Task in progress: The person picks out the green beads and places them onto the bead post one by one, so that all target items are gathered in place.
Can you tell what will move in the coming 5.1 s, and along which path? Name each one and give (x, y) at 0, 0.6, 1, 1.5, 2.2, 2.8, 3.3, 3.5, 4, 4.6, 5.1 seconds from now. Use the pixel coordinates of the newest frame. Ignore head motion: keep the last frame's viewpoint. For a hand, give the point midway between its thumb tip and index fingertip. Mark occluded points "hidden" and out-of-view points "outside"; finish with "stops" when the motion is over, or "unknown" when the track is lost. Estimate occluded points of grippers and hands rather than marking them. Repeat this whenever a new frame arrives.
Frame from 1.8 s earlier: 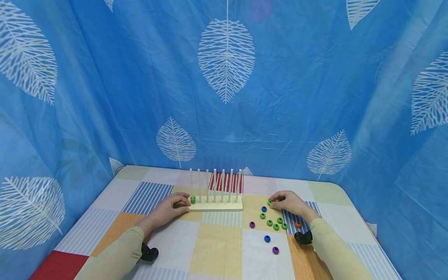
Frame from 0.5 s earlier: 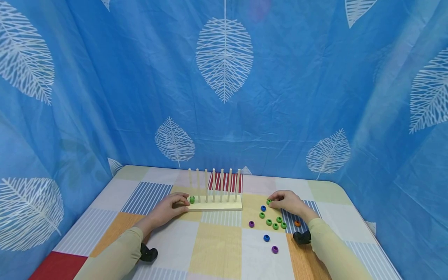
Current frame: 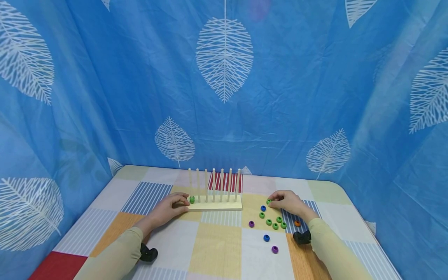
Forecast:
green bead: (269, 201) (270, 194) (270, 186) (266, 177) (255, 167) (241, 166) (229, 165) (224, 164) (214, 164) (198, 161) (191, 166)
right hand: (271, 204) (272, 196) (273, 188) (268, 179) (256, 169) (242, 167) (231, 166) (226, 166) (215, 166) (199, 164) (191, 167)

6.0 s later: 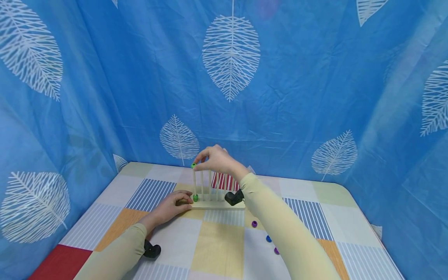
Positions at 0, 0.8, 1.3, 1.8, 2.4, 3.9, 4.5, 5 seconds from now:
green bead: (193, 166) (195, 194) stops
right hand: (195, 168) (197, 168) (203, 163) (213, 163) (230, 168) (262, 187) (271, 195) (276, 202)

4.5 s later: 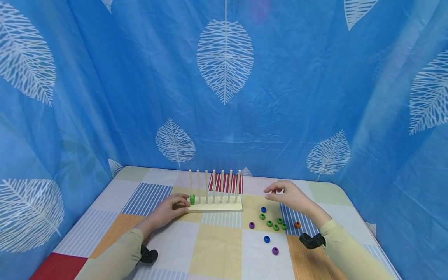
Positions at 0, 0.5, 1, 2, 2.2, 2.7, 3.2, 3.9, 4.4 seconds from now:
green bead: (284, 226) (284, 226) (284, 226) (284, 226) (284, 226) (285, 228) (287, 233) (288, 239) (288, 240)
right hand: (267, 196) (272, 203) (280, 214) (287, 227) (286, 228) (286, 230) (288, 236) (290, 242) (290, 242)

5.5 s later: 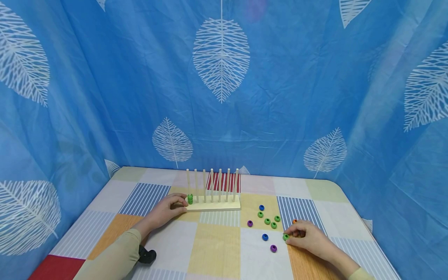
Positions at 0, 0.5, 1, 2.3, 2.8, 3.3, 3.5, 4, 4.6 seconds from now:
green bead: (286, 237) (286, 237) (286, 236) (272, 186) (260, 176) (247, 168) (241, 166) (229, 162) (219, 161)
right hand: (287, 239) (288, 239) (288, 238) (273, 189) (262, 177) (248, 170) (243, 168) (230, 164) (220, 162)

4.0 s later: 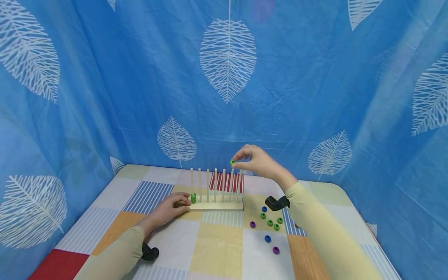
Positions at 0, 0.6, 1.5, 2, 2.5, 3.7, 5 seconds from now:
green bead: (232, 163) (222, 161) (204, 163) (196, 166) (192, 166) (193, 193) (193, 193)
right hand: (234, 164) (224, 162) (205, 165) (197, 166) (193, 167) (197, 165) (241, 175)

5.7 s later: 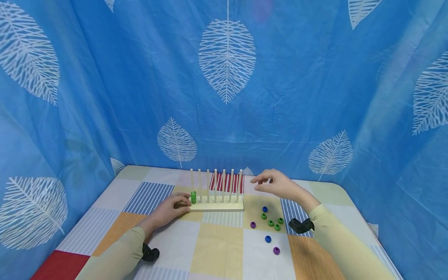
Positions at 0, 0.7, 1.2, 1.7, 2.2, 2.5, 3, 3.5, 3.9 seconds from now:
right hand: (255, 186) (263, 194) (270, 201) (277, 210) (281, 217) (283, 219) stops

